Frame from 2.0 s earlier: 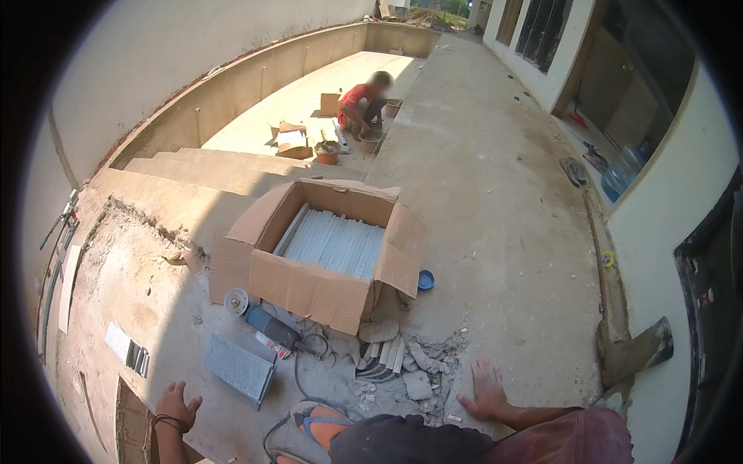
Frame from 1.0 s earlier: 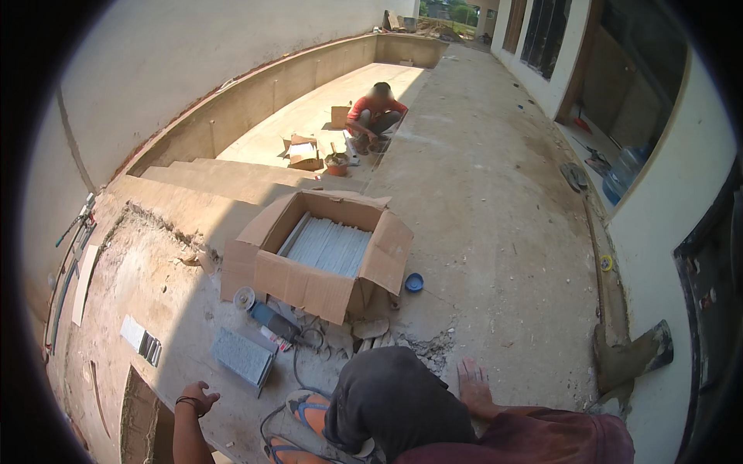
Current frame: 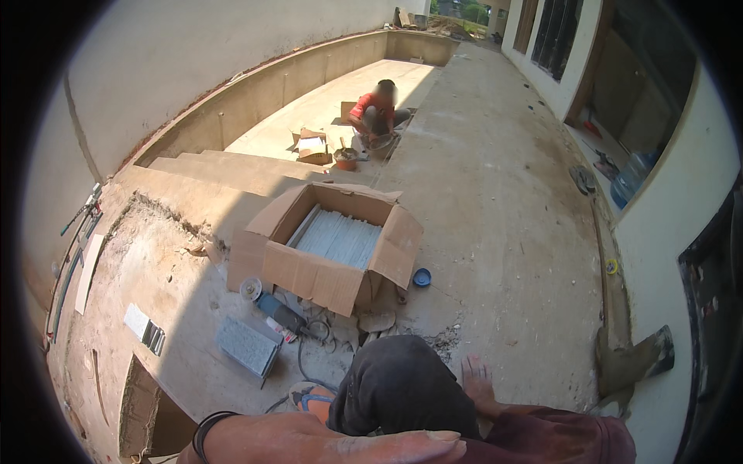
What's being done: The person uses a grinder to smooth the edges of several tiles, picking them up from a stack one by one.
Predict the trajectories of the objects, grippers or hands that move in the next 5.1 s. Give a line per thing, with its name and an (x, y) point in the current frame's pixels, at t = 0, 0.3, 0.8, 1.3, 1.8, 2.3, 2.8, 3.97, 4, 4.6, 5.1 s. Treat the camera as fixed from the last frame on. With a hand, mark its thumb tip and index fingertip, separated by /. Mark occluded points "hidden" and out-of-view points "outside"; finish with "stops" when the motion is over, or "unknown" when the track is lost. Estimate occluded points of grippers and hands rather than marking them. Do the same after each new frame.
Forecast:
left hand: outside/(419, 434) (330, 389)/(347, 331) (269, 378)/(262, 361) (269, 382)/(262, 363) (266, 382)/(259, 364) (271, 366)/(261, 369) (348, 342)/(337, 345) (291, 342)/(286, 331) (296, 332)/(293, 323) (324, 349)/(320, 344) (234, 396)/(224, 384)
right hand: (448, 388)/(468, 359) (450, 390)/(469, 360) (449, 391)/(466, 362) (448, 392)/(466, 361) (446, 391)/(465, 362) (451, 390)/(466, 361) (462, 390)/(477, 363) (450, 381)/(469, 357) (451, 378)/(470, 355) (498, 270)/(610, 220) (426, 392)/(428, 364)

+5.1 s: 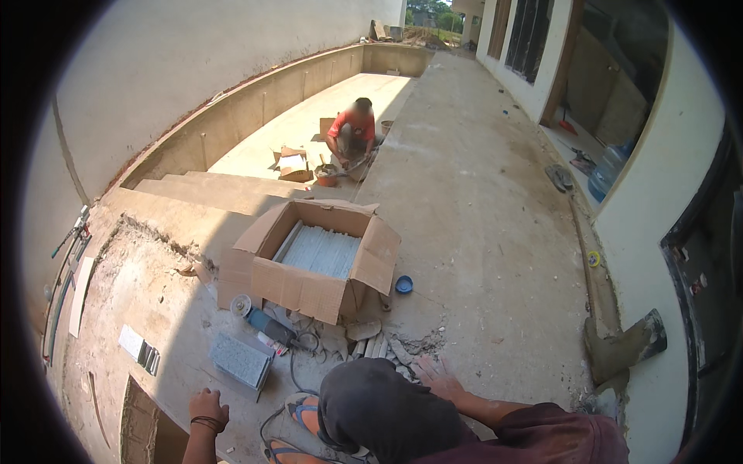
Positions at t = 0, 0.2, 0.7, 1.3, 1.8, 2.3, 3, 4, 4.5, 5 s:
stack of grey stone tiles: (240, 360) (240, 360) (240, 360) (240, 360) (240, 360) (240, 360) (240, 360) (231, 357) (221, 356) (216, 353)
left hand: (228, 410)/(217, 399) (231, 419)/(219, 407) (243, 410)/(233, 398) (241, 418)/(229, 405) (206, 405)/(195, 394) (199, 341)/(189, 345) (220, 321)/(233, 334) (226, 332)/(235, 350) (225, 328)/(237, 349) (221, 322)/(234, 343)
right hand: (415, 394)/(415, 366) (424, 408)/(418, 386) (426, 407)/(420, 389) (428, 408)/(418, 392) (421, 405)/(412, 388) (428, 401)/(423, 383) (410, 401)/(426, 383) (283, 349)/(269, 366) (270, 338)/(260, 356) (268, 336)/(258, 356)

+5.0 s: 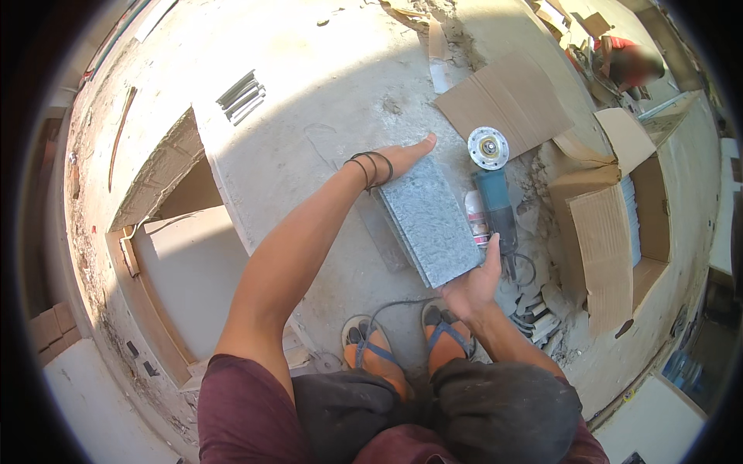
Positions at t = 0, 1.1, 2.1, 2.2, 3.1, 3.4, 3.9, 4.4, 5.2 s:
stack of grey stone tiles: (431, 220) (415, 215) (425, 211) (416, 214) (412, 209) stops
left hand: (437, 140)/(409, 159) (361, 166)/(383, 181) (398, 156)/(378, 182) (379, 164)/(385, 183) (385, 204)/(412, 202) (386, 210)/(412, 206) (396, 232)/(403, 242) (400, 228)/(407, 240) (386, 211)/(406, 222)
right hand: (499, 233)/(447, 223) (438, 156)/(404, 168) (443, 153)/(411, 166) (430, 152)/(399, 169) (455, 188)/(418, 191) (470, 183)/(436, 190) (461, 206)/(438, 213) (455, 221)/(434, 221) (459, 204)/(428, 214)

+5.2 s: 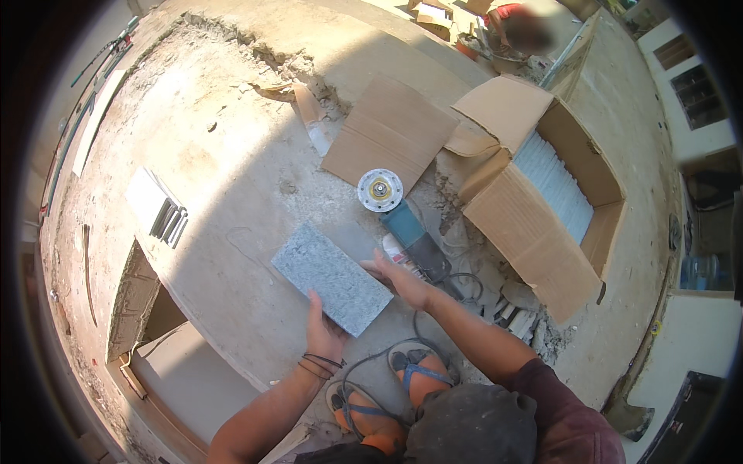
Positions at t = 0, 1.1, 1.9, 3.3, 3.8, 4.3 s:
left hand: (308, 288)/(339, 286) (269, 263)/(301, 254) (202, 405)/(209, 401) unknown
right hand: (371, 255)/(354, 272) (319, 230)/(318, 243) (517, 218)/(539, 193) unknown

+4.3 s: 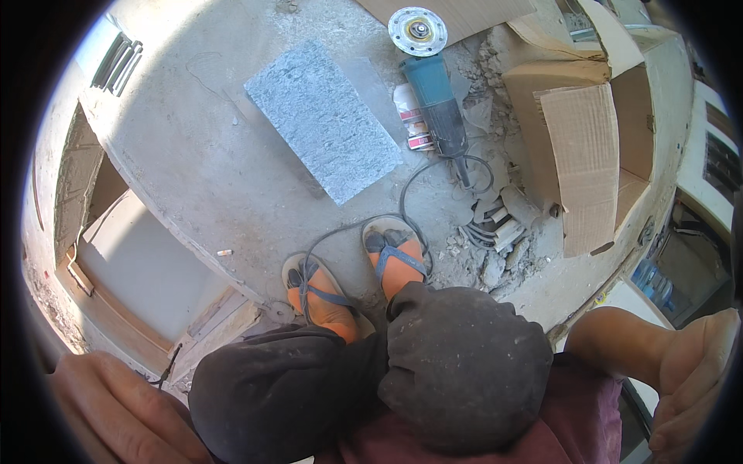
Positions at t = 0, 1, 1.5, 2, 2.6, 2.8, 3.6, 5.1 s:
teal angle grinder: (434, 93) (429, 87) (431, 98) (440, 120) (440, 120) (440, 120) (440, 120) (430, 88)
left hand: outside outside outside (342, 461)/(342, 444) outside outside outside (314, 319)/(309, 294)
right hand: (594, 434)/(625, 366) (415, 125)/(430, 107) (412, 126)/(425, 114) (457, 109)/(477, 88) outside outside outside (424, 112)/(432, 103)

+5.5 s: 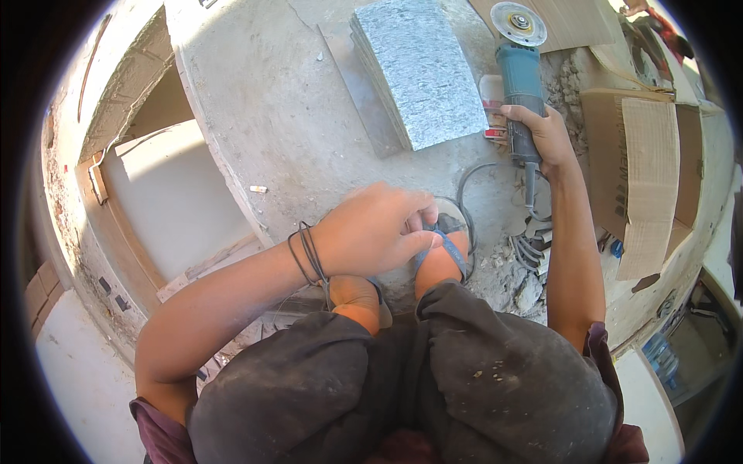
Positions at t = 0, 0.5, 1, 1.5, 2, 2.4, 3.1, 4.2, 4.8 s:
teal angle grinder: (522, 86) (595, 100) (561, 124) (540, 112) (536, 111) (534, 114) (534, 119) (481, 79) (477, 77)
left hand: (434, 245)/(427, 222) (547, 208)/(540, 166) (517, 216)/(513, 217) (510, 221)/(499, 226) (492, 214)/(477, 200) (491, 216)/(476, 204) (497, 234)/(478, 206) (379, 226)/(367, 191) (378, 224)/(365, 189)
right hand: (506, 106)/(508, 107) (551, 116)/(554, 95) (513, 155)/(508, 118) (499, 142)/(498, 130) (491, 145)/(495, 126) (490, 149)/(492, 134) (495, 152)/(498, 141) (478, 128)/(494, 114) (475, 127)/(494, 115)

